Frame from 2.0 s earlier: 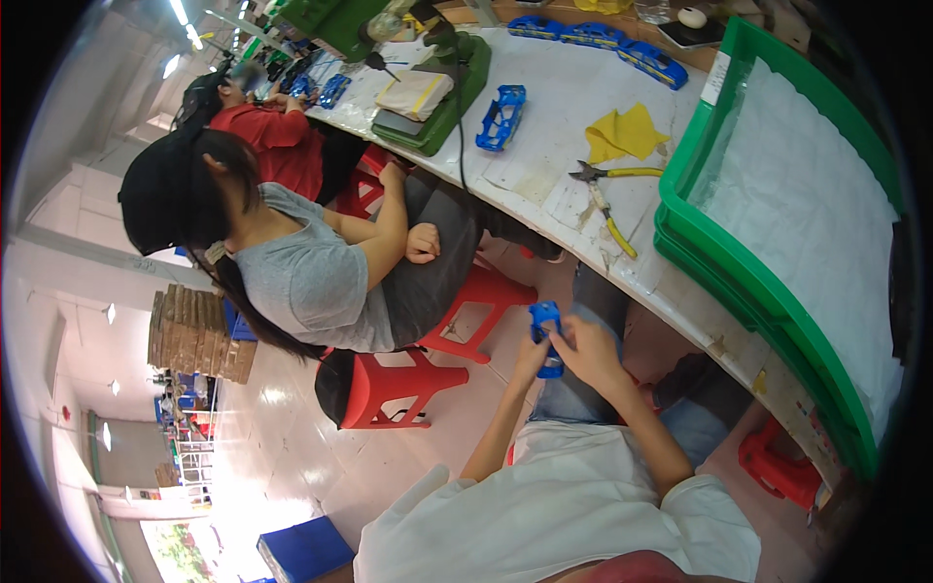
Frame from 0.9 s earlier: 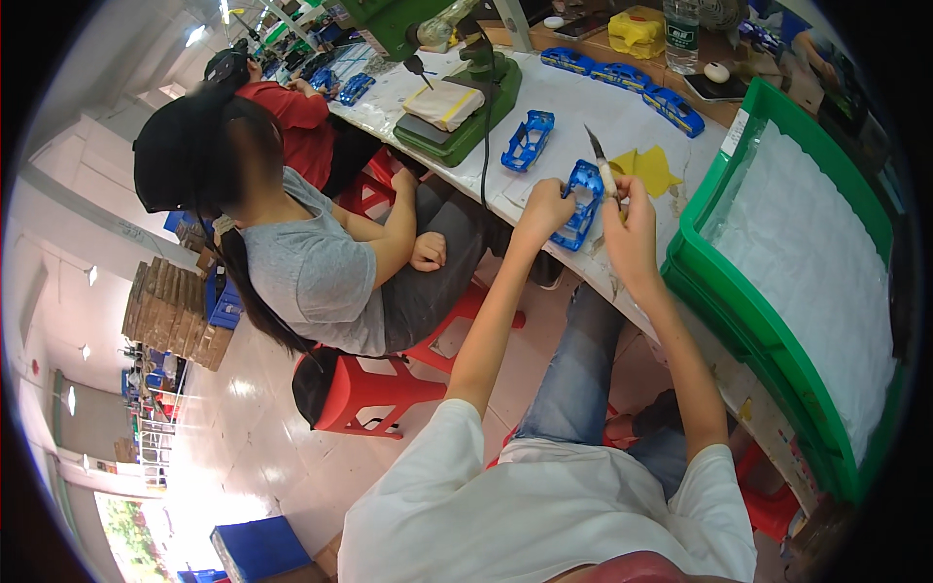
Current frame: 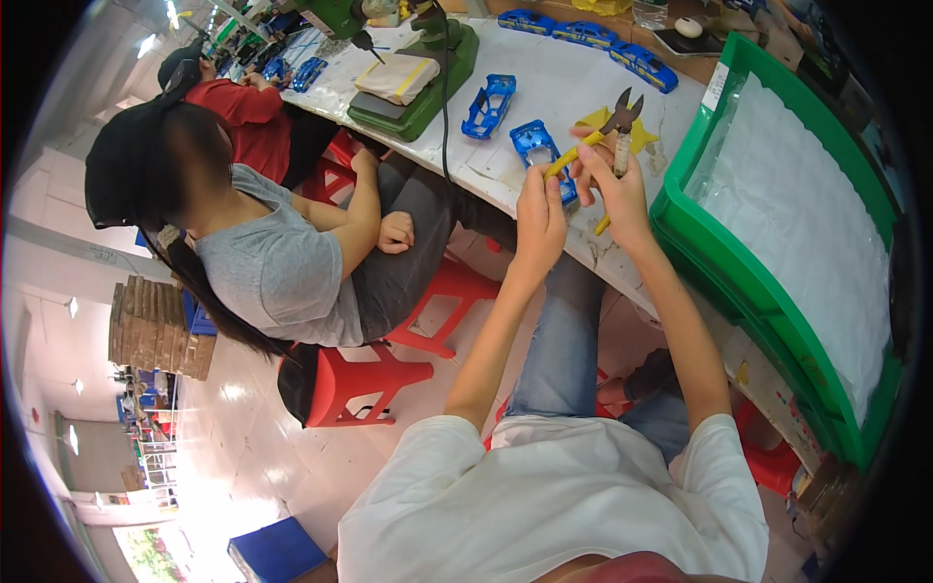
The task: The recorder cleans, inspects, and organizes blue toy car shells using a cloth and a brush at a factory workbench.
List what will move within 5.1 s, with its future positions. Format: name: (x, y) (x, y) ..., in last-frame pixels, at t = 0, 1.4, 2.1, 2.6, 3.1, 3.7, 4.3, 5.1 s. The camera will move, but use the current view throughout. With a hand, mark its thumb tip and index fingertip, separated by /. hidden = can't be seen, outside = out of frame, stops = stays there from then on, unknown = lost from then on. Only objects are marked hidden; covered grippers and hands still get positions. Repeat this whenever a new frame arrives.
blue toy car shell: (542, 157) (551, 176) (552, 177) (554, 177) (557, 184) stops
yellow-handled cutting pliers: (615, 125) (615, 141) (612, 137) (594, 136) (588, 144) (589, 144) (579, 145) (587, 144)
small knife with white wrapped handle: (621, 153) (620, 164) (618, 162) (602, 159) (598, 164) (597, 163) (588, 166) (596, 163)
left hand: (555, 176)/(558, 175) (569, 210)/(546, 190) (568, 207)/(549, 197) (570, 205)/(552, 192) (574, 215)/(558, 199) (574, 212)/(556, 196) (573, 212)/(556, 199) (577, 212)/(559, 204)
right hand: (587, 145)/(579, 142) (582, 151)/(577, 151) (579, 148)/(575, 148) (570, 148)/(567, 150) (568, 153)/(568, 155) (564, 152)/(568, 158) (557, 158)/(560, 161) (564, 150)/(565, 155)

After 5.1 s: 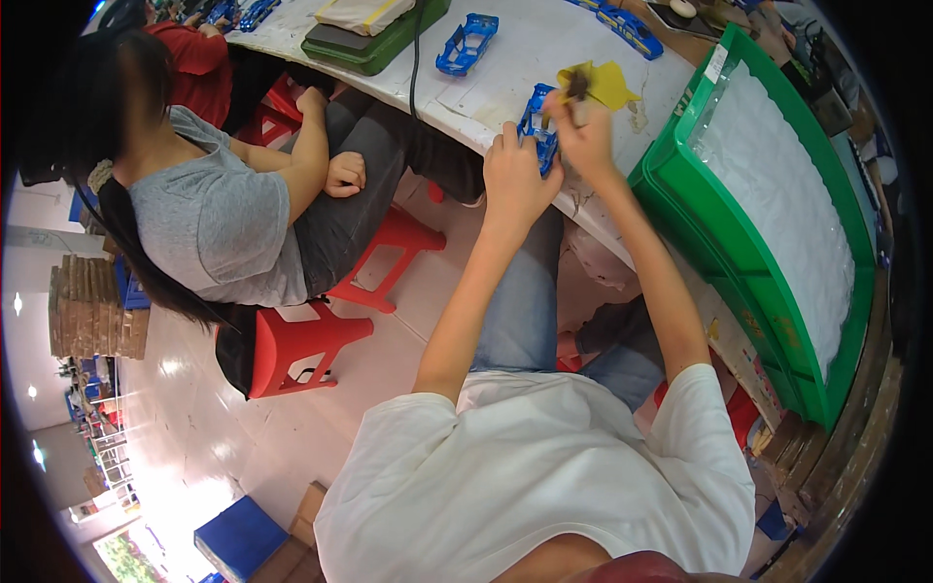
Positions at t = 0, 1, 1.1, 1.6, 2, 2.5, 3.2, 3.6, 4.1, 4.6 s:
blue toy car shell: (538, 127) (538, 128) (535, 126) (537, 127) (533, 130) (534, 131) (515, 112) (536, 126) (531, 130) (496, 115)
yellow-handled cutting pliers: (574, 92) (581, 84) (558, 83) (563, 79) (569, 84) (591, 66) (579, 98) stops
small knife with white wrapped handle: (580, 112) (582, 107) (565, 105) (569, 103) (574, 107) (593, 82) (583, 106) (577, 118) stops
left hand: (553, 159)/(533, 149) (555, 162)/(535, 153) (555, 162)/(536, 150) (556, 161)/(535, 152) (554, 164)/(531, 154) (544, 160)/(523, 140) (531, 148)/(500, 133) (521, 126)/(495, 109) (520, 121)/(510, 129) (488, 104)/(481, 111)
right hand: (552, 94)/(550, 100) (541, 96)/(543, 104) (538, 95)/(541, 102) (539, 96)/(543, 106) (538, 94)/(542, 105) (573, 64)/(588, 70) (540, 116)/(532, 107) (540, 122)/(527, 112) (536, 123)/(532, 115) (514, 135)/(510, 126)

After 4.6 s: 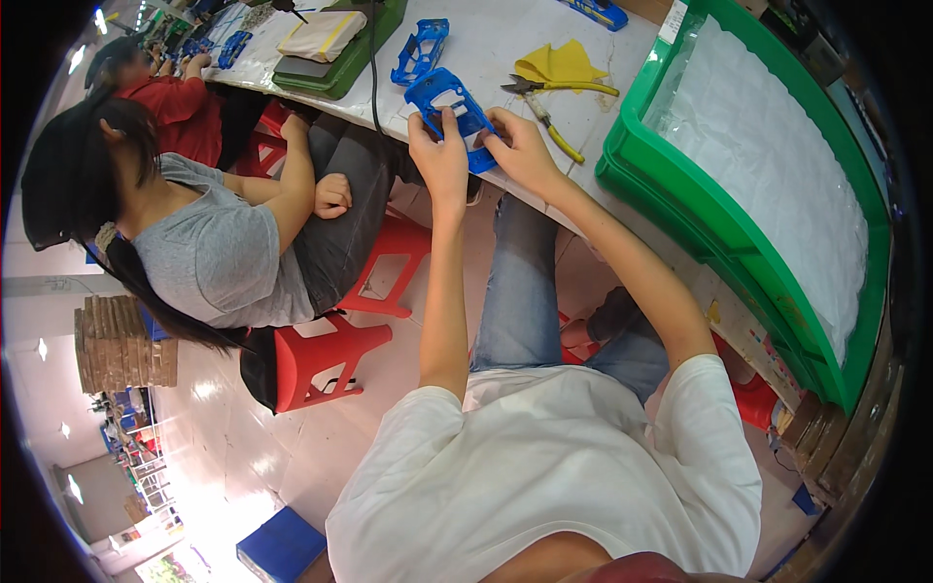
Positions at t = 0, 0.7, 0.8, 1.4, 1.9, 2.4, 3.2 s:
blue toy car shell: (453, 120) (472, 115) (471, 111) (491, 71) (484, 53) stops
left hand: (447, 109)/(443, 116) (477, 127)/(473, 118) (474, 126)/(468, 116) (507, 102)/(457, 60) (405, 109)/(375, 84) (577, 107)/(578, 91) (522, 123)/(520, 108)
right hand: (479, 135)/(475, 126) (492, 129)/(500, 126) (490, 126)/(499, 124) (525, 97)/(495, 101) (502, 105)/(485, 107) (479, 127)/(479, 133) (480, 131)/(482, 134)

